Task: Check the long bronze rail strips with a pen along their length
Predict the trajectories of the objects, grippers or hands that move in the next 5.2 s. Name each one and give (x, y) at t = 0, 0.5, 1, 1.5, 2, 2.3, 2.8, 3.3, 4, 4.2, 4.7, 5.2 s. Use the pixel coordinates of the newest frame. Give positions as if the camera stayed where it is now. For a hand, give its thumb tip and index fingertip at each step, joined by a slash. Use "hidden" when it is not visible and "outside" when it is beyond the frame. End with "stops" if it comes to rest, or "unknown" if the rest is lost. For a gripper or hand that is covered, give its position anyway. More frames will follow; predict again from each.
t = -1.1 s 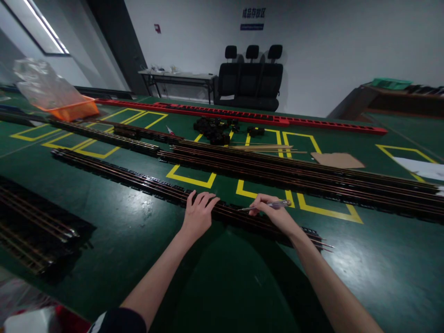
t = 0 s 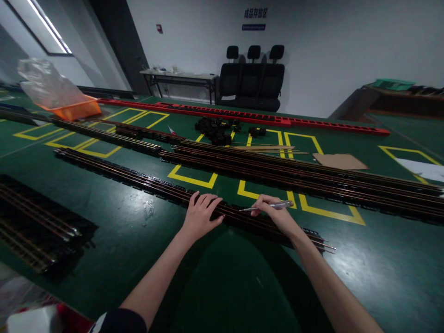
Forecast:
long black rail with bronze strips: (181, 195) (177, 194) (175, 193) (175, 193) (173, 193) (173, 193) (172, 191) (171, 192) (169, 191) (167, 190) (164, 189) (163, 188)
left hand: (221, 214)/(221, 200) (216, 210)/(221, 199) (214, 210)/(223, 199) (215, 209)/(223, 199) (212, 209)/(222, 200) (211, 209)/(221, 200) (213, 211)/(221, 201) (225, 216)/(222, 200) (221, 212)/(223, 198) (218, 211)/(221, 199) (212, 208)/(220, 198) (211, 208)/(219, 199)

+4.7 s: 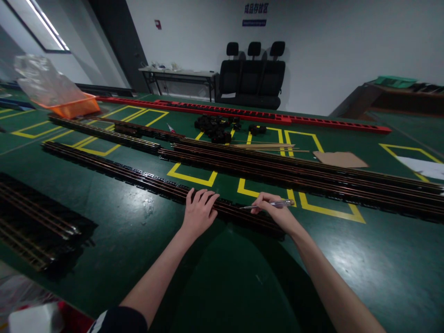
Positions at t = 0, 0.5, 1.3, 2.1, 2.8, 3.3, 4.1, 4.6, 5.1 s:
long black rail with bronze strips: (164, 187) (163, 187) (163, 187) (163, 187) (163, 187) (161, 186) (156, 184) stops
left hand: (212, 207)/(219, 197) (211, 206)/(219, 197) (211, 206)/(219, 197) (211, 206)/(218, 197) (225, 213)/(221, 199) (225, 213)/(221, 199) (214, 207)/(221, 197) (212, 206)/(219, 197) (210, 207)/(222, 199)

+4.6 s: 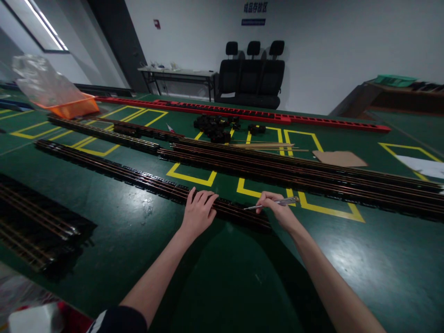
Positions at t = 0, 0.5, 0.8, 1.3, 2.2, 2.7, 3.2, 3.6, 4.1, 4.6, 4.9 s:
long black rail with bronze strips: (155, 184) (154, 184) (154, 185) (154, 184) (152, 185) (150, 184) (149, 183) (149, 183) (148, 184) stops
pen-like tester screwdriver: (273, 203) (271, 204) (271, 203) (270, 203) (271, 203) (270, 204) (269, 205) (274, 204) (280, 202) (278, 203) (281, 211)
left hand: (212, 206)/(218, 197) (209, 206)/(221, 199) (215, 211)/(221, 198) (224, 214)/(220, 199) (223, 213)/(223, 199) (217, 211)/(222, 199) (216, 210)/(224, 201) stops
right hand: (260, 200)/(260, 208) (257, 200)/(258, 208) (256, 200)/(258, 208) (254, 200)/(257, 207) (253, 199)/(260, 207) (252, 201)/(259, 209) (251, 201)/(258, 209) (256, 201)/(263, 209) (261, 201)/(268, 208) (260, 198)/(265, 207) (269, 194)/(266, 198)

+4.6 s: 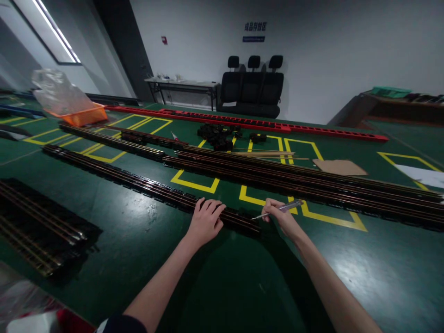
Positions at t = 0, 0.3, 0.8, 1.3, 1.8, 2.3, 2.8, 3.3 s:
long black rail with bronze strips: (153, 190) (151, 189) (149, 189) (171, 197) (176, 194) (180, 194) (177, 196) (170, 197)
pen-like tester screwdriver: (280, 210) (283, 219) (244, 243) (243, 229) (247, 224) (260, 220) (272, 224) (265, 223)
left hand: (219, 216)/(226, 207) (216, 216)/(219, 203) (197, 208)/(195, 194) (224, 214)/(215, 200) (231, 216)/(224, 201) (245, 216)/(238, 202) (234, 211)/(232, 197) (231, 210)/(232, 195)
right hand: (262, 205)/(267, 214) (270, 201)/(268, 206) (236, 229)/(233, 230) (238, 223)/(240, 223) (239, 219)/(244, 218) (257, 216)/(259, 213) (277, 224)/(274, 218) (260, 219)/(264, 217)

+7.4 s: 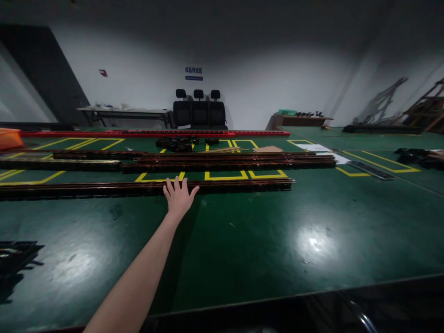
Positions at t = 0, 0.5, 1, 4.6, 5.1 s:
smartphone: hidden hidden hidden (350, 187) (339, 185)
left hand: (196, 186)/(185, 179) (195, 187)/(184, 179) (196, 186)/(185, 179) (234, 183)/(228, 177) (233, 183)/(229, 177)

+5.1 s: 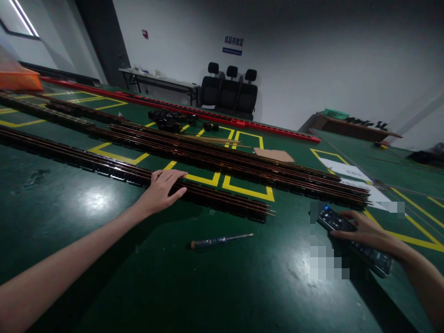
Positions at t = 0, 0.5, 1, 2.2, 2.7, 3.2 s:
smartphone: (354, 240) (353, 239) (340, 232) hidden (334, 230) (334, 230)
right hand: (332, 229)/(337, 216) (331, 228)/(338, 218) (319, 219)/(329, 214) unknown

